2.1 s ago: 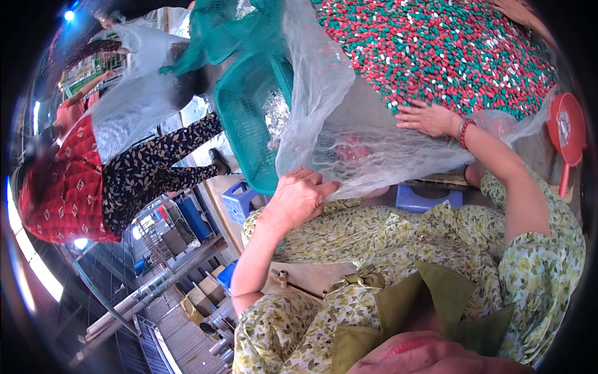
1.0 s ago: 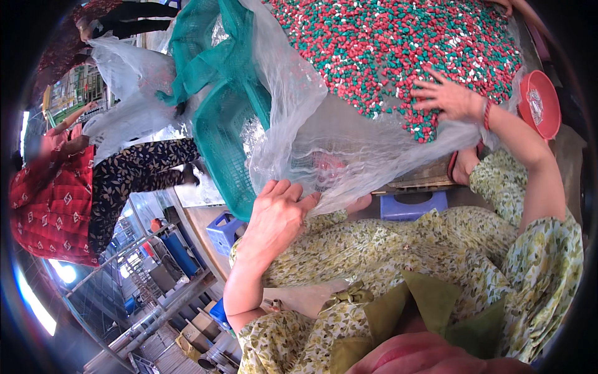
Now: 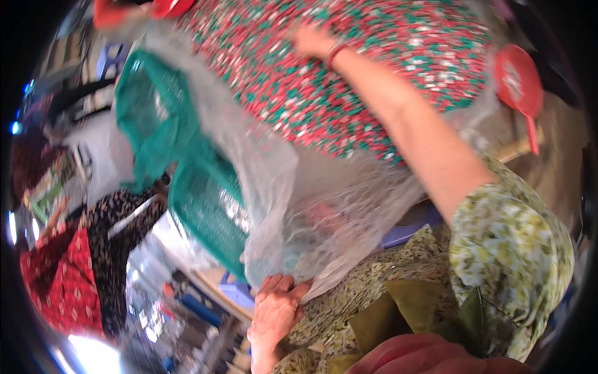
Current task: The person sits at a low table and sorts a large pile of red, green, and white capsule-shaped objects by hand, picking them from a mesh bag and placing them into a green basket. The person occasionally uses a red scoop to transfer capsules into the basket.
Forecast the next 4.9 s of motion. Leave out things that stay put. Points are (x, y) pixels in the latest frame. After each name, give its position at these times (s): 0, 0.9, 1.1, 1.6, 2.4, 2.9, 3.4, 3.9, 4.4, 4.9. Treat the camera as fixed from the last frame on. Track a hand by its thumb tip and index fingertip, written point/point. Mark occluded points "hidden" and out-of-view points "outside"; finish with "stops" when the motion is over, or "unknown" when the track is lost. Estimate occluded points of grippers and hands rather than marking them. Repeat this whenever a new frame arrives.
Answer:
white mesh net: (318, 173) (349, 83) (350, 100) (356, 211) (360, 221) stops
pile of red, green and white capsules: (346, 65) outside (463, 22) (396, 50) stops
red plastic scoop: (519, 81) (519, 81) (525, 87) (557, 125) (132, 210) (146, 256) (168, 247) (71, 280) (154, 337) (181, 285)
left hand: (295, 304)/(309, 280) (90, 122)/(59, 79) (105, 196)/(84, 134) (350, 295)/(353, 276) outside outside outside outside outside (214, 359)/(219, 341)
right hand: (308, 46)/(291, 29) (545, 149)/(547, 143) (530, 159)/(529, 157) (545, 200)/(540, 197) outside/(155, 373) (204, 346)/(180, 350) (231, 338)/(205, 326) outside (346, 256)/(348, 207) unknown

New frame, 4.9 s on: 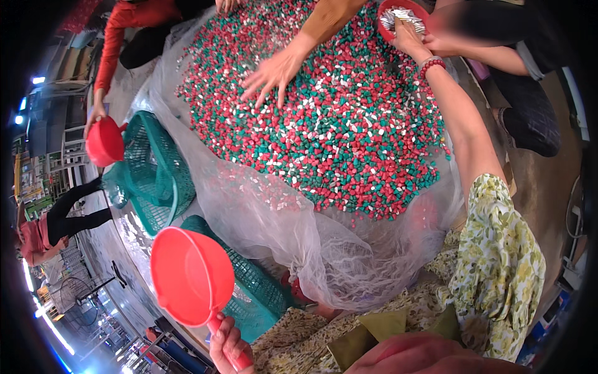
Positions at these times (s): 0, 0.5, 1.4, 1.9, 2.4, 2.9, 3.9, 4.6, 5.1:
red plastic scoop: (192, 276) (203, 282) (282, 266) (281, 269) (281, 269) (281, 269) (240, 224) (225, 360) (307, 352)
red plastic scoop: (403, 21) (443, 73) (405, 300) (377, 343) outside (214, 370) outside outside (306, 371)
left hand: (214, 330)/(219, 314) (231, 343)/(233, 326) (306, 317)/(306, 304) (385, 347)/(378, 333) outside (232, 337)/(224, 336) (246, 363)/(236, 341) (303, 361)/(289, 349) (313, 340)/(313, 341)
right hand: (406, 34)/(405, 18) (428, 95)/(428, 80) (431, 280)/(410, 281) (418, 313)/(402, 315) outside (359, 315)/(328, 320) (254, 182)/(249, 164) outside/(195, 367) (295, 307)/(273, 285)

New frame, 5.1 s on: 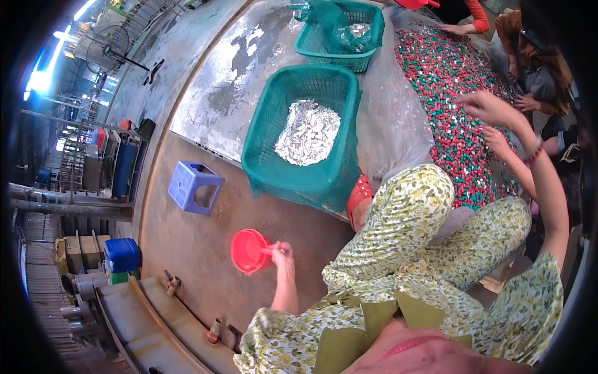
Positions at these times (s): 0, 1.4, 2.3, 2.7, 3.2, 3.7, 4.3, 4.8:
white mesh net: (402, 131) (402, 131) (402, 131) (402, 131) (402, 131) (402, 131) (437, 165) (458, 153)
red plastic scoop: (251, 251) hidden hidden (277, 205) hidden hidden hidden hidden
green plastic basket with loose mesh liner: (340, 33) (340, 37) (343, 34) (342, 36) (346, 45) (346, 37) stops
left hand: (279, 241)/(277, 243) (330, 56)/(324, 53) (362, 65)/(346, 73) (349, 33)/(347, 25) (302, 49)/(286, 53) (421, 124)/(437, 125) (416, 239)/(441, 224) (432, 209)/(446, 210)
right hand: (467, 112)/(458, 105) (520, 194)/(515, 177) (516, 190)/(508, 172) (516, 181)/(508, 167) (518, 182)/(512, 168) (515, 192)/(512, 177) (502, 224)/(500, 233) (497, 172)/(499, 162)

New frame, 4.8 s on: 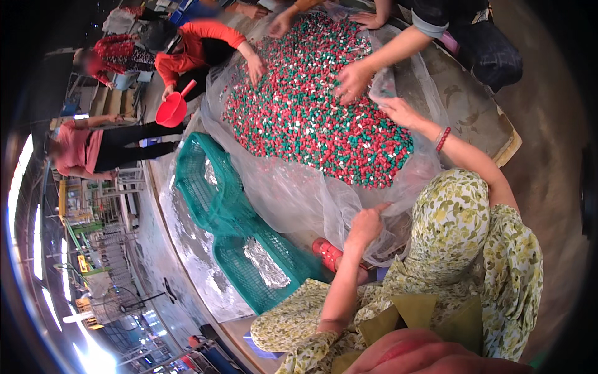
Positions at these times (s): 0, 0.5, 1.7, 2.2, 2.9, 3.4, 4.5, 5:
white mesh net: (318, 192) (324, 187) (327, 186) (324, 154) (348, 188) (316, 148) (318, 121) (318, 121)
left hand: (375, 219)/(386, 200) (328, 211)/(330, 206) (342, 203)/(342, 192) (235, 116)/(229, 106) (317, 255)/(325, 233) (305, 128)/(319, 120) (285, 210)/(286, 196) (294, 218)/(293, 206)
right hand: (380, 107)/(371, 96) (429, 131)/(420, 116) (386, 96)/(382, 91) (412, 98)/(398, 87) (418, 130)/(404, 107) (391, 89)/(381, 76) (346, 216)/(332, 210) (329, 247)/(311, 245)

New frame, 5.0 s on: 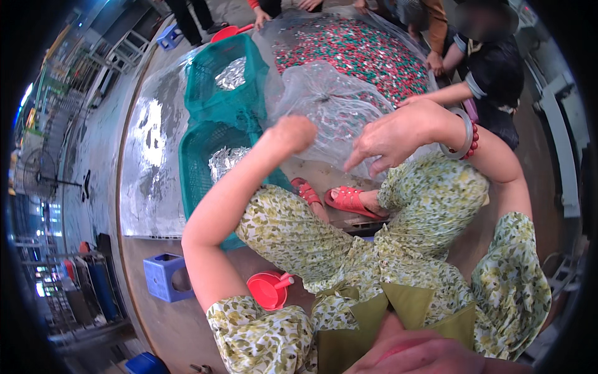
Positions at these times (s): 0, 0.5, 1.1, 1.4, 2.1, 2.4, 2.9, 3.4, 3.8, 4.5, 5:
green plastic basket: (224, 173) (224, 173) (224, 173) (224, 173) (224, 173) (224, 173) (224, 173) (208, 198) (210, 196) (218, 194) (219, 182)
left hand: (309, 143)/(312, 135) (285, 202)/(286, 192) (268, 166)/(268, 159) (271, 144)/(270, 139) (194, 152)/(188, 140) (144, 266)/(128, 259) (232, 225)/(223, 248) (220, 229)/(207, 233) (218, 242)/(217, 241) (220, 251)/(223, 248) (170, 218)/(166, 213)
right hand: (375, 164)/(348, 158) (198, 219)/(162, 168) (246, 165)/(227, 150) (230, 149)/(246, 141) (279, 73)/(264, 59) (387, 127)/(379, 117) (320, 131)/(283, 130) (306, 169)/(280, 165) (313, 180)/(287, 174) (298, 186)/(275, 182) (238, 186)/(180, 182)

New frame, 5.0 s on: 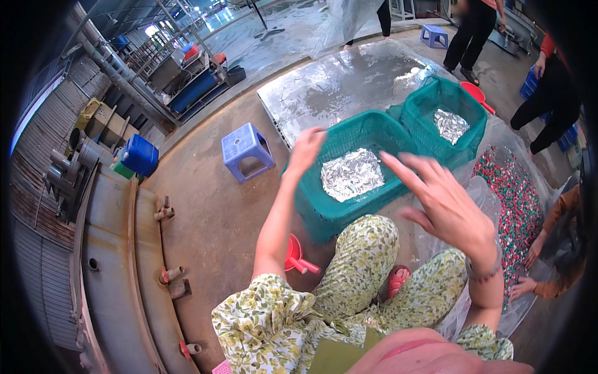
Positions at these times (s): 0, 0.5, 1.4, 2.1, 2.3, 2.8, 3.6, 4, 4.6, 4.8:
left hand: (319, 141)/(320, 134) (422, 210)/(426, 206) (400, 197)/(401, 193) (382, 192)/(383, 187) (382, 192)/(383, 187) (389, 206)/(390, 201) (407, 218)/(404, 209) (393, 215)/(390, 208) (387, 212)/(384, 205) (387, 213)/(385, 206)
right hand: (407, 212)/(394, 161) (392, 181)/(381, 161) (372, 185)/(373, 164) (372, 174)/(358, 165) (367, 172)/(357, 161) (360, 181)/(356, 159) (365, 205)/(360, 201) (361, 208)/(357, 190) (356, 210)/(351, 186) (356, 208)/(352, 181)

